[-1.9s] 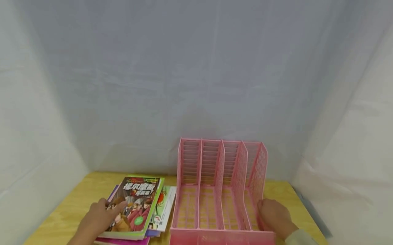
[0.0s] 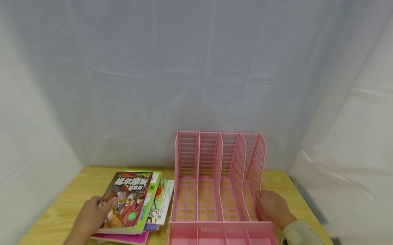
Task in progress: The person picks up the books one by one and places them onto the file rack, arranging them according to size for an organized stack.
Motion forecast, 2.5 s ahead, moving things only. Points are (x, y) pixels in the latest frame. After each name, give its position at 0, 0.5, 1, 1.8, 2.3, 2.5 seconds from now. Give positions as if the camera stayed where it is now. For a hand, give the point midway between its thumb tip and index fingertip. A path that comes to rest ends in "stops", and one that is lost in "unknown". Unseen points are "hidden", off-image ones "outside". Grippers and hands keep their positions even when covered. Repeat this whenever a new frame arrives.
dark red illustrated book: (125, 200) (124, 199) (110, 177) (111, 177) (118, 176) hidden
left hand: (109, 195) (107, 193) (107, 182) (113, 186) (121, 186) unknown

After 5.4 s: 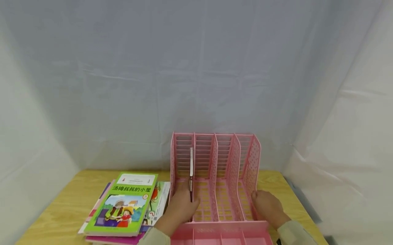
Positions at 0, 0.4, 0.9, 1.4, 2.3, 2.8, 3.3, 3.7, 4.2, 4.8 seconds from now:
dark red illustrated book: (192, 177) (184, 178) (194, 177) (191, 178) (191, 182) stops
green book: (123, 203) (123, 203) (123, 203) (123, 203) (123, 203) (124, 203) (122, 196) (120, 190) (125, 176) (123, 168)
left hand: (189, 183) (182, 177) (189, 178) (184, 180) (106, 199) (107, 200) unknown

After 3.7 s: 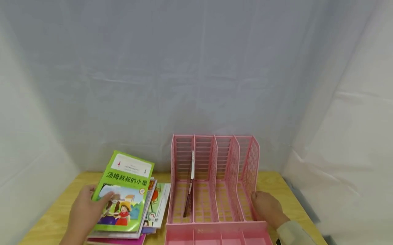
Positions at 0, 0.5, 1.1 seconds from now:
green book: (122, 191) (126, 178) (124, 170)
left hand: (105, 186) (121, 183) (130, 186)

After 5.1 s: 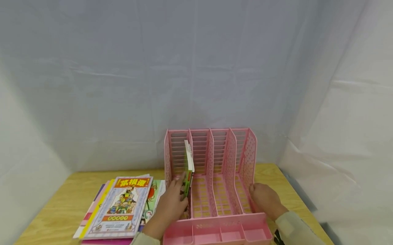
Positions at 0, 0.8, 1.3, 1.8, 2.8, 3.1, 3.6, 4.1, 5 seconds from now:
lavender book with red and yellow title: (121, 206) (121, 206) (121, 206) (121, 206) (116, 206) (110, 198) (114, 178) (124, 173) (122, 175)
left hand: (182, 181) (182, 182) (167, 177) (108, 195) (98, 205) (89, 196) (112, 184) (123, 186) (122, 188)

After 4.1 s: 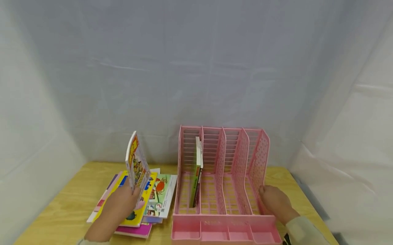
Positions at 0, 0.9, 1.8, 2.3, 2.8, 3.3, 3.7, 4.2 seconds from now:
lavender book with red and yellow title: (138, 165) (135, 166) (130, 168) (122, 161) (182, 162) (196, 169) stops
left hand: (135, 177) (134, 180) (130, 183) (131, 170) (181, 177) (190, 181) (189, 186) (188, 185)

